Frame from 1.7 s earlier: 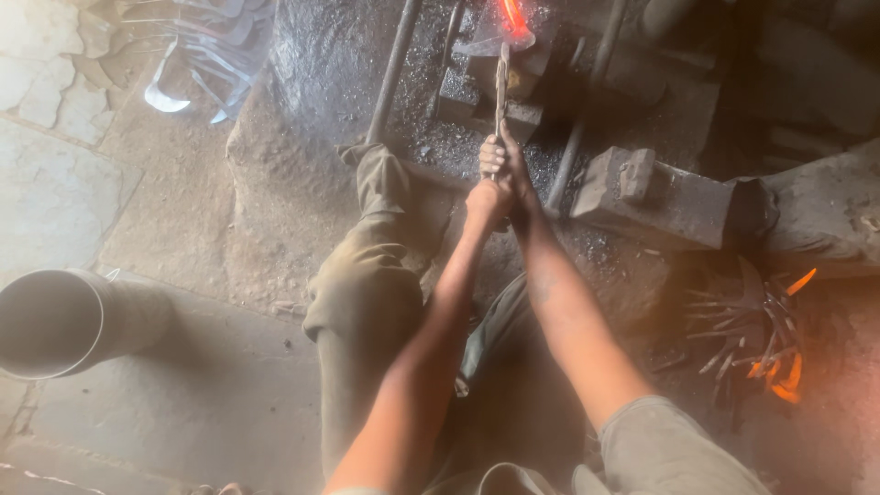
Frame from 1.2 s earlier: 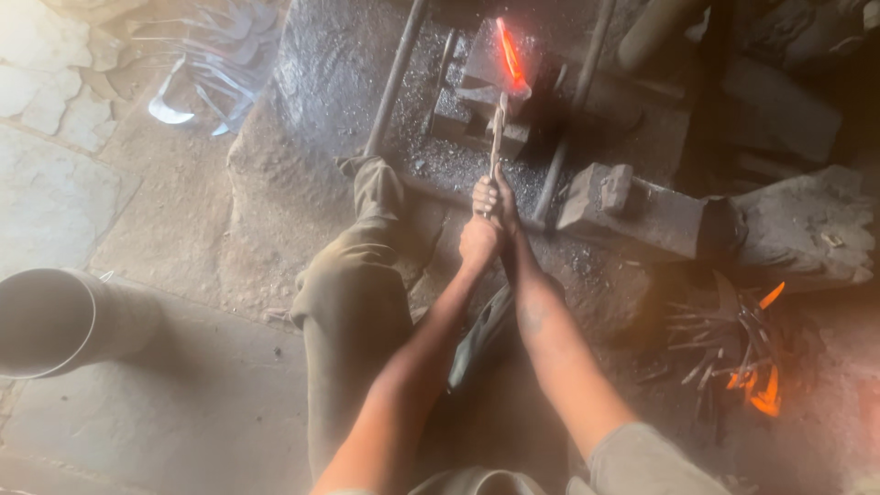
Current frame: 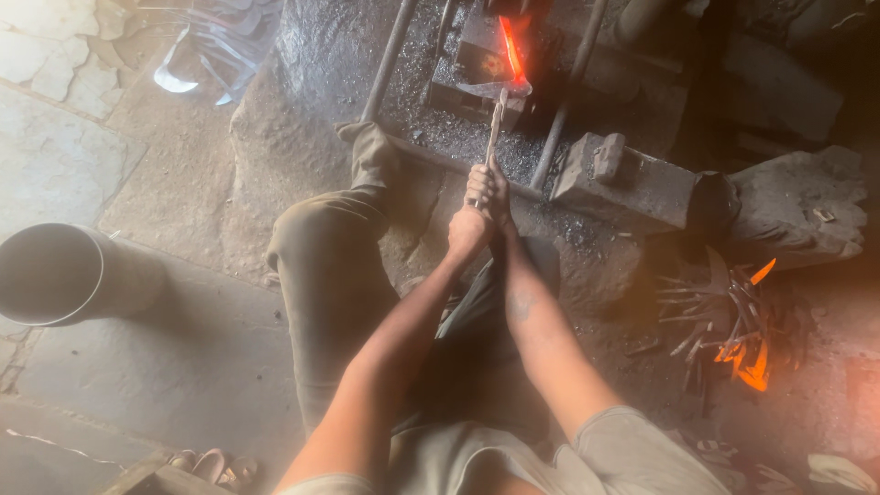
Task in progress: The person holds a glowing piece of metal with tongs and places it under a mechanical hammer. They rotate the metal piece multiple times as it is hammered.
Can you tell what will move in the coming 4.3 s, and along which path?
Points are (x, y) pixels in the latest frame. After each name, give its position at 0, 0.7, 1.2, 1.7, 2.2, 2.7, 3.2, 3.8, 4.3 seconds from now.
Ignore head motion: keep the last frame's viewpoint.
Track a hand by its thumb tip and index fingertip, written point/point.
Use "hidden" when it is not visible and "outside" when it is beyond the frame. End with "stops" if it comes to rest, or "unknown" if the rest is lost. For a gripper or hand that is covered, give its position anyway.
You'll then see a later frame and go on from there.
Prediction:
sickle blank with glowing tang: (517, 71) (511, 63) (511, 64) (515, 56) (511, 58) (511, 61) (506, 47) stops
left hand: (485, 207)/(479, 216) (483, 210)/(491, 239) (483, 221)/(491, 246) (474, 204)/(477, 232) (470, 195)/(462, 212) (467, 205)/(461, 225) (474, 209)/(475, 241) (474, 248)/(473, 222) (478, 207)/(480, 233)
right hand: (493, 154)/(487, 171) (479, 166)/(483, 189) (477, 168)/(479, 190) (479, 159)/(476, 179) (480, 152)/(475, 169) (475, 153)/(468, 171) (472, 162)/(473, 183) (472, 165)/(469, 185) (476, 161)/(475, 180)

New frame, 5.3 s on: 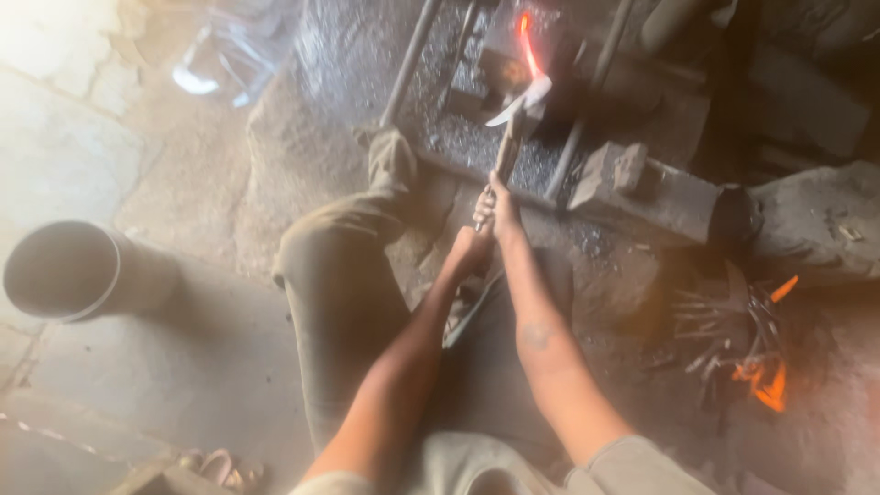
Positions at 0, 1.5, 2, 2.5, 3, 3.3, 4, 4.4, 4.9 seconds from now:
left hand: (491, 216)/(489, 248) (481, 217)/(474, 240) (484, 216)/(483, 247) (481, 215)/(472, 234) (484, 221)/(487, 252) (480, 219)/(470, 235) (483, 225)/(479, 258) (480, 214)/(469, 230) (486, 223)/(487, 258)

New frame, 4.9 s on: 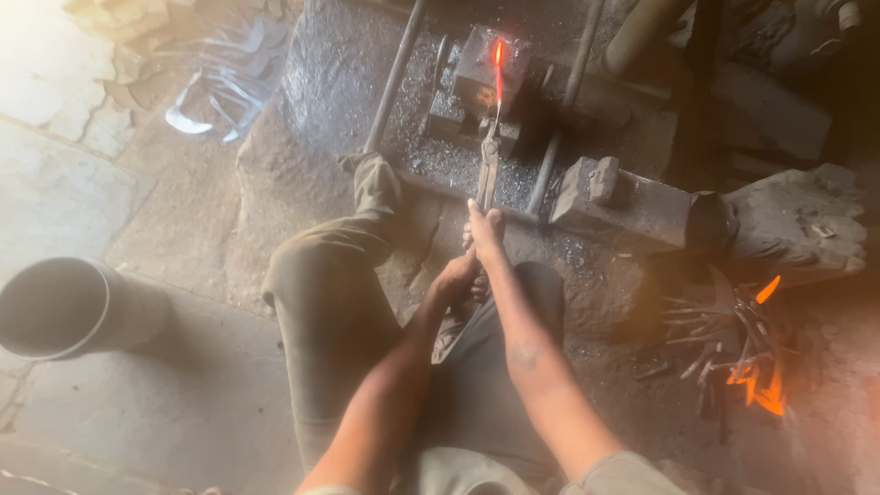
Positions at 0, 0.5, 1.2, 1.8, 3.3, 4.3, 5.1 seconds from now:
long metal tongs: (487, 188) (489, 182) (490, 195) (489, 184) (493, 195) (505, 195) (506, 187)
sickle blank with glowing tang: (499, 92) (513, 105) (508, 98) (511, 102) (510, 100) (522, 90) (521, 84)
left hand: (476, 237)/(479, 270) (473, 246)/(466, 252) (479, 248)/(477, 276) (481, 246)/(481, 262) (485, 242)/(487, 272) (507, 267)/(511, 259) (497, 234)/(500, 262)
right hand: (470, 199)/(470, 217) (483, 189)/(483, 210) (473, 209)/(476, 222) (476, 199)/(475, 213) (475, 210)/(480, 223) (487, 207)/(489, 221) (489, 202)/(492, 215)

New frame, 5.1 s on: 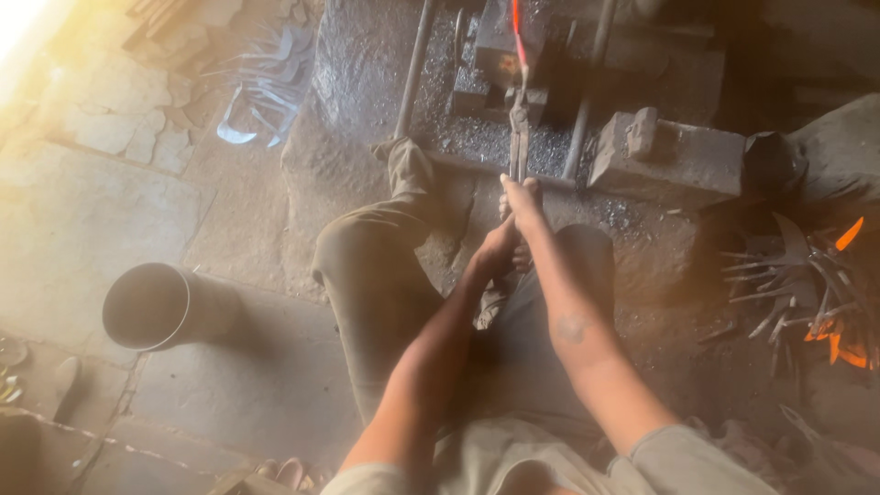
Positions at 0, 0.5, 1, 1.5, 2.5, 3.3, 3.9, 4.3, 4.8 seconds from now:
sickle blank with glowing tang: (521, 52) (525, 79) (523, 75) (519, 75) (511, 62) (510, 62) (523, 79) (517, 80) (501, 74)
left hand: (514, 209)/(520, 237) (516, 222)/(514, 243) (509, 219)/(515, 249) (511, 227)/(519, 251) (512, 218)/(519, 244) (512, 217)/(519, 244) (508, 220)/(501, 232) (529, 239)/(536, 220) (525, 222)/(538, 243)

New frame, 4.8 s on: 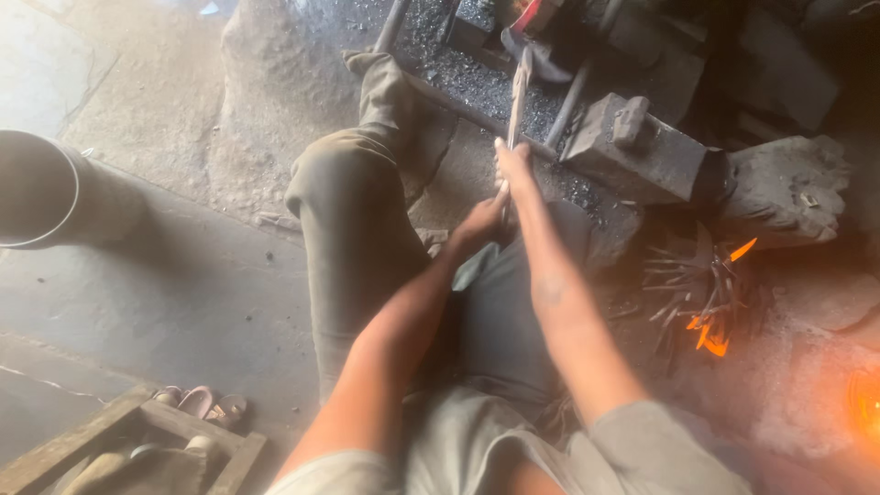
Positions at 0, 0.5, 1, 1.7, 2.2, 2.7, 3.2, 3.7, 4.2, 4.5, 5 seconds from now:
long metal tongs: (514, 124) (510, 86) (513, 84) (508, 115) (500, 152) (502, 133) (502, 134) (485, 145) outside (430, 76) (653, 239)
sickle blank with glowing tang: (524, 21) outside outside (512, 11) (514, 39) (547, 35) (561, 23) (528, 29) hidden hidden hidden
left hand: (506, 192)/(511, 215) (514, 170)/(496, 158) (515, 165)/(506, 171) (506, 197)/(499, 200) (510, 231)/(487, 234) (477, 210)/(468, 207) (463, 223)/(454, 216) (472, 242)/(468, 245) (509, 298)/(496, 304) (511, 295)/(492, 301) (527, 292)/(496, 292)
right hand: (496, 139)/(499, 157) (497, 105)/(498, 124) (499, 109)/(499, 121) (495, 142)/(495, 151) (485, 177)/(484, 189) (486, 142)/(492, 161) (484, 147)/(489, 165) (465, 165)/(475, 184) outside (435, 94)/(431, 87) (643, 251)/(640, 249)

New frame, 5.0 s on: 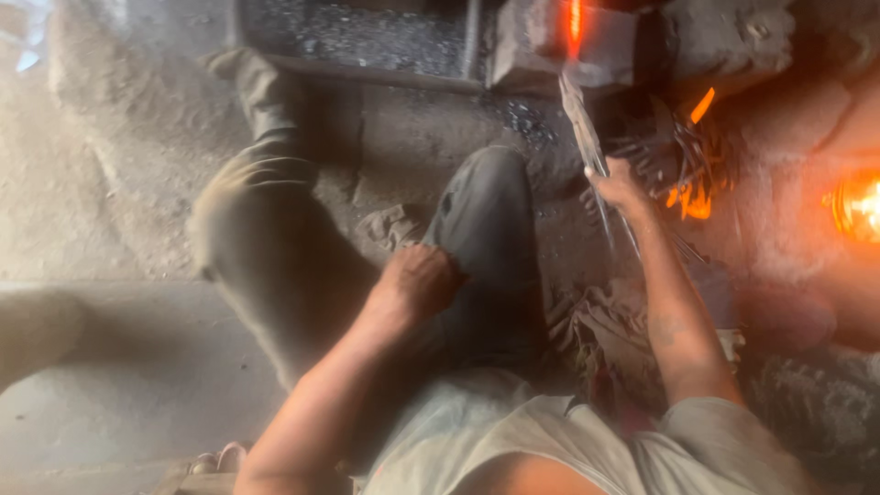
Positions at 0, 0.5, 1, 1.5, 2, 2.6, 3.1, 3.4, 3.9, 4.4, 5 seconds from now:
long metal tongs: (593, 154) (595, 167) (560, 164) (542, 98) (424, 34) (422, 31) (408, 26) (410, 22) (401, 18) (385, 9) (389, 32)
sickle blank with glowing tang: (573, 41) (573, 41) (562, 60) outside outside outside outside outside outside outside outside
left hand: (469, 274)/(439, 283) (459, 274)/(434, 276) (457, 280)/(430, 276) (520, 191)/(503, 191) (446, 105)/(459, 133) (446, 109)/(457, 130) (439, 93)/(459, 110) (430, 94)/(450, 115) (407, 84)/(408, 104) (395, 99)/(399, 112) (396, 101)/(398, 124)
right hand: (587, 171)/(584, 168) (590, 172)/(587, 174) (543, 169)/(548, 181) (525, 105)/(525, 125) (413, 63)/(418, 73) (416, 51)/(420, 71) (405, 60)/(413, 69) (408, 53)/(407, 61) (402, 28)/(392, 43) (385, 19)/(384, 36) (388, 42)/(388, 59)

